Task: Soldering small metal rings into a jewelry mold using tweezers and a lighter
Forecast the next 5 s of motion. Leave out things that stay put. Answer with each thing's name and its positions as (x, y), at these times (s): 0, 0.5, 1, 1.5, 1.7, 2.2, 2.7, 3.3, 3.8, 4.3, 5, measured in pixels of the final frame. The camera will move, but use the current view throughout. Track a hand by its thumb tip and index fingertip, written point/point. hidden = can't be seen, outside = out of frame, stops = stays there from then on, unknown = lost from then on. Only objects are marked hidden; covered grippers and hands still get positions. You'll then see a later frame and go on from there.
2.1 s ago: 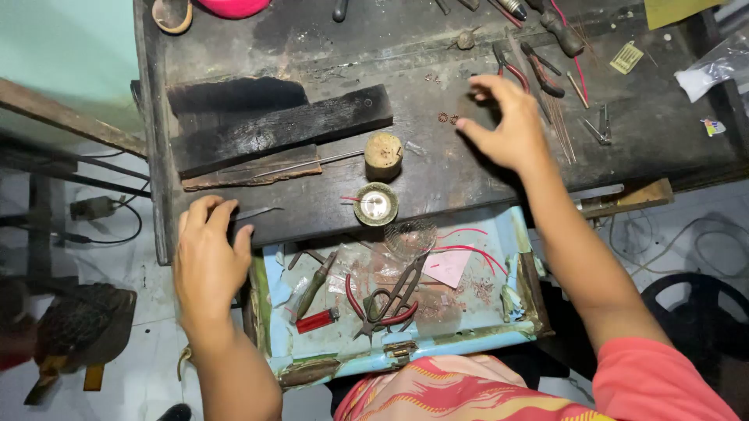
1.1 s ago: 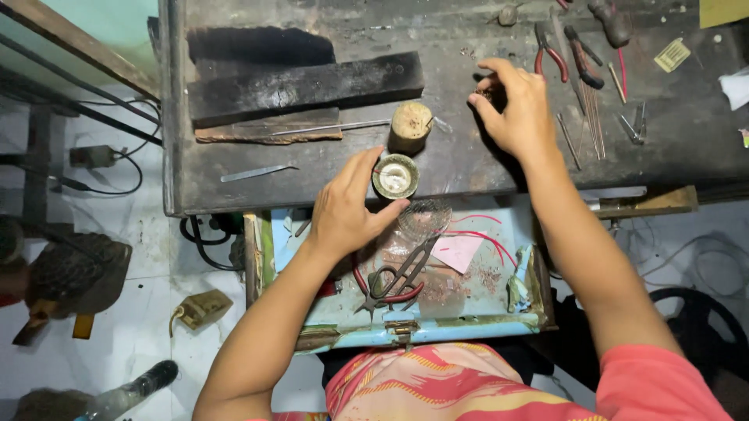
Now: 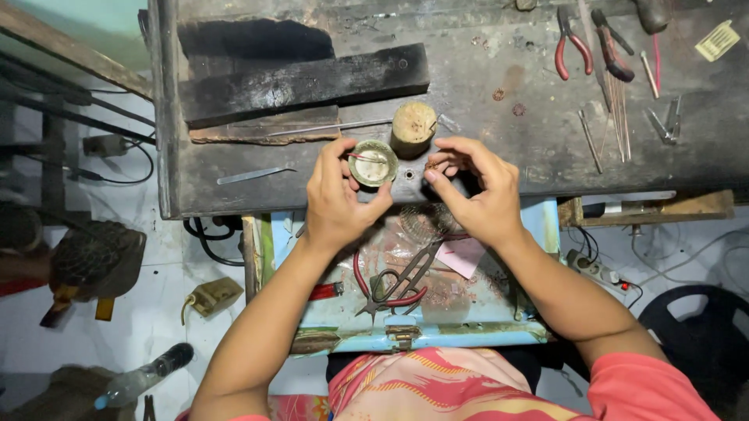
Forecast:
small round metal flux cup: (372, 164) (378, 180) (385, 187) (394, 188) stops
thin red-handled applicator pick: (360, 157) (367, 171) (376, 178) (384, 182) (381, 178) (379, 180) (376, 179) (375, 177) (379, 177) (380, 177) (383, 187)
small copper ring jewelry piece: (434, 167) (429, 187) (430, 194) (430, 192) (429, 191) (429, 192) (425, 192) (429, 189) stops
left hand: (386, 183)/(352, 142) (391, 201)/(362, 152) (396, 205)/(372, 157) (408, 207)/(385, 162) (406, 205)/(381, 161) (362, 183)/(364, 178) (356, 180)/(357, 185) (360, 179)/(358, 182) (363, 181)/(362, 186) (364, 182)/(364, 187) (370, 189)/(367, 194)
right hand: (428, 169)/(437, 144) (424, 192)/(430, 164) (429, 201)/(429, 178) (430, 198)/(428, 181) (429, 198)/(428, 186) (427, 201)/(428, 184) (425, 202)/(426, 184) (428, 198)/(430, 180) (432, 195)/(435, 177) (432, 195)/(435, 176) (428, 199)/(433, 182)

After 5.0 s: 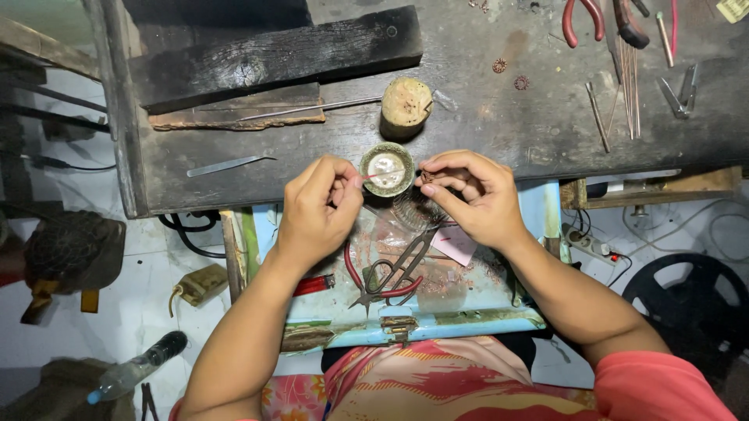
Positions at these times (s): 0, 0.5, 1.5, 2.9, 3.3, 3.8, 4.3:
thin red-handled applicator pick: (372, 177) (388, 189) (392, 189) (392, 188) (368, 169) (371, 170) (386, 186)
left hand: (357, 179)/(355, 184) (377, 194)/(375, 198) (380, 196)/(376, 200) (382, 196)/(380, 197) (350, 172)/(348, 177) (355, 172)/(355, 179) (372, 188)/(371, 194)

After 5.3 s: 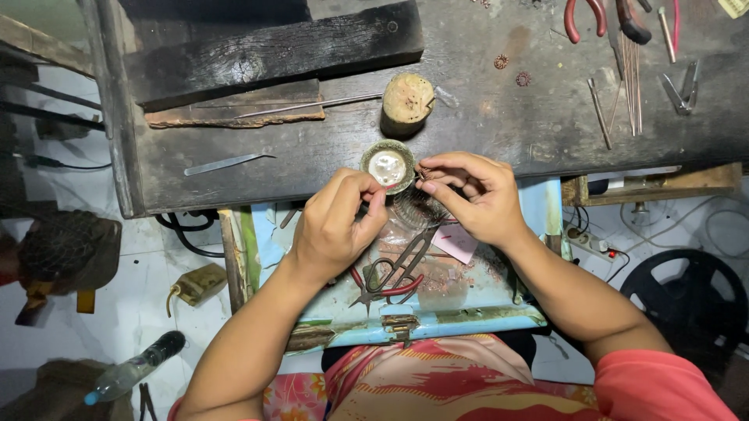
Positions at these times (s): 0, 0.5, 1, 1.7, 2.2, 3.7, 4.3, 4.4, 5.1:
thin red-handled applicator pick: (392, 186) (392, 185) (391, 184) (372, 166) (375, 170) (392, 187) stops
left hand: (380, 189)/(378, 193) (381, 190)/(379, 192) (377, 190)/(377, 192) (355, 170)/(353, 177) (359, 172)/(356, 181) (381, 190)/(378, 196) (380, 188)/(378, 194) (382, 189)/(379, 195) (388, 196)/(385, 198)

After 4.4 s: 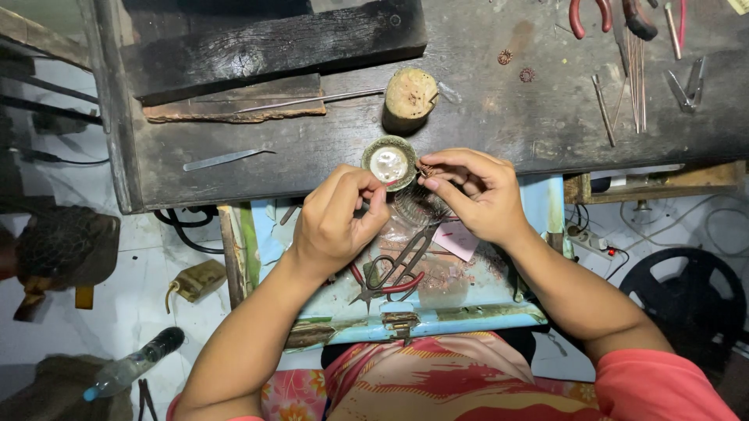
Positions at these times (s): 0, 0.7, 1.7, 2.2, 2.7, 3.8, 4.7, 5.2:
thin red-handled applicator pick: (393, 182) (398, 184) (397, 184) (397, 183) (373, 166) (382, 176) (391, 182) (368, 163)
left hand: (383, 186)/(380, 191) (389, 193)/(387, 194) (385, 190)/(382, 196) (386, 190)/(383, 196) (355, 168)/(352, 177) (367, 176)/(366, 184) (379, 187)/(379, 189) (353, 166)/(350, 173)

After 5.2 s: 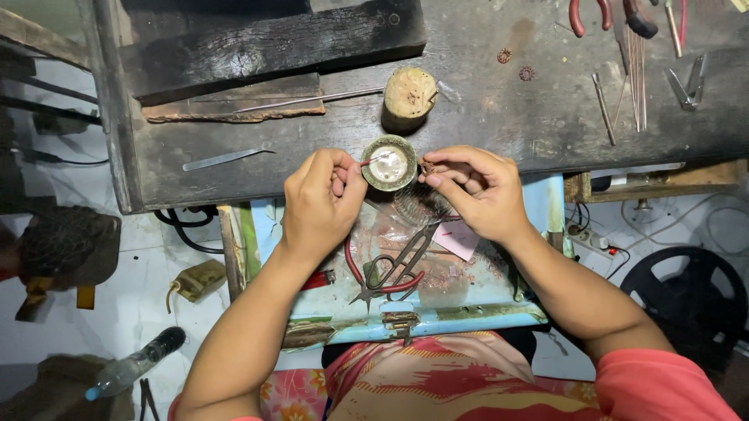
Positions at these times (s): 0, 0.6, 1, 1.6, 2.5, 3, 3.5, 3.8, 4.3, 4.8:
thin red-handled applicator pick: (367, 163) (376, 166) (386, 182) (392, 183) (370, 162) (375, 165) (377, 167) (378, 170) (391, 182) (393, 183)
left hand: (352, 165)/(350, 172) (358, 169)/(356, 178) (372, 184)/(371, 191) (380, 186)/(377, 192) (354, 166)/(352, 173) (359, 168)/(357, 175) (361, 170)/(358, 179) (361, 170)/(359, 179) (379, 186)/(376, 190) (384, 188)/(381, 191)

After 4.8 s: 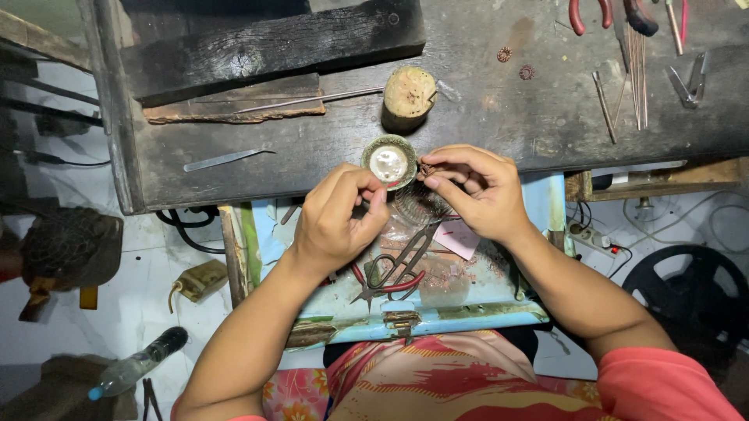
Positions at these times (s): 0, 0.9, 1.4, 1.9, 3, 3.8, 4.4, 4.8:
thin red-handled applicator pick: (393, 182) (372, 165) (379, 170) (391, 183) (372, 169) (378, 170) (391, 182) (393, 181)
left hand: (384, 187)/(381, 191) (356, 168)/(353, 176) (362, 173)/(358, 182) (379, 185)/(376, 190) (357, 173)/(354, 180) (362, 172)/(359, 180) (378, 185)/(377, 190) (379, 184)/(379, 188)

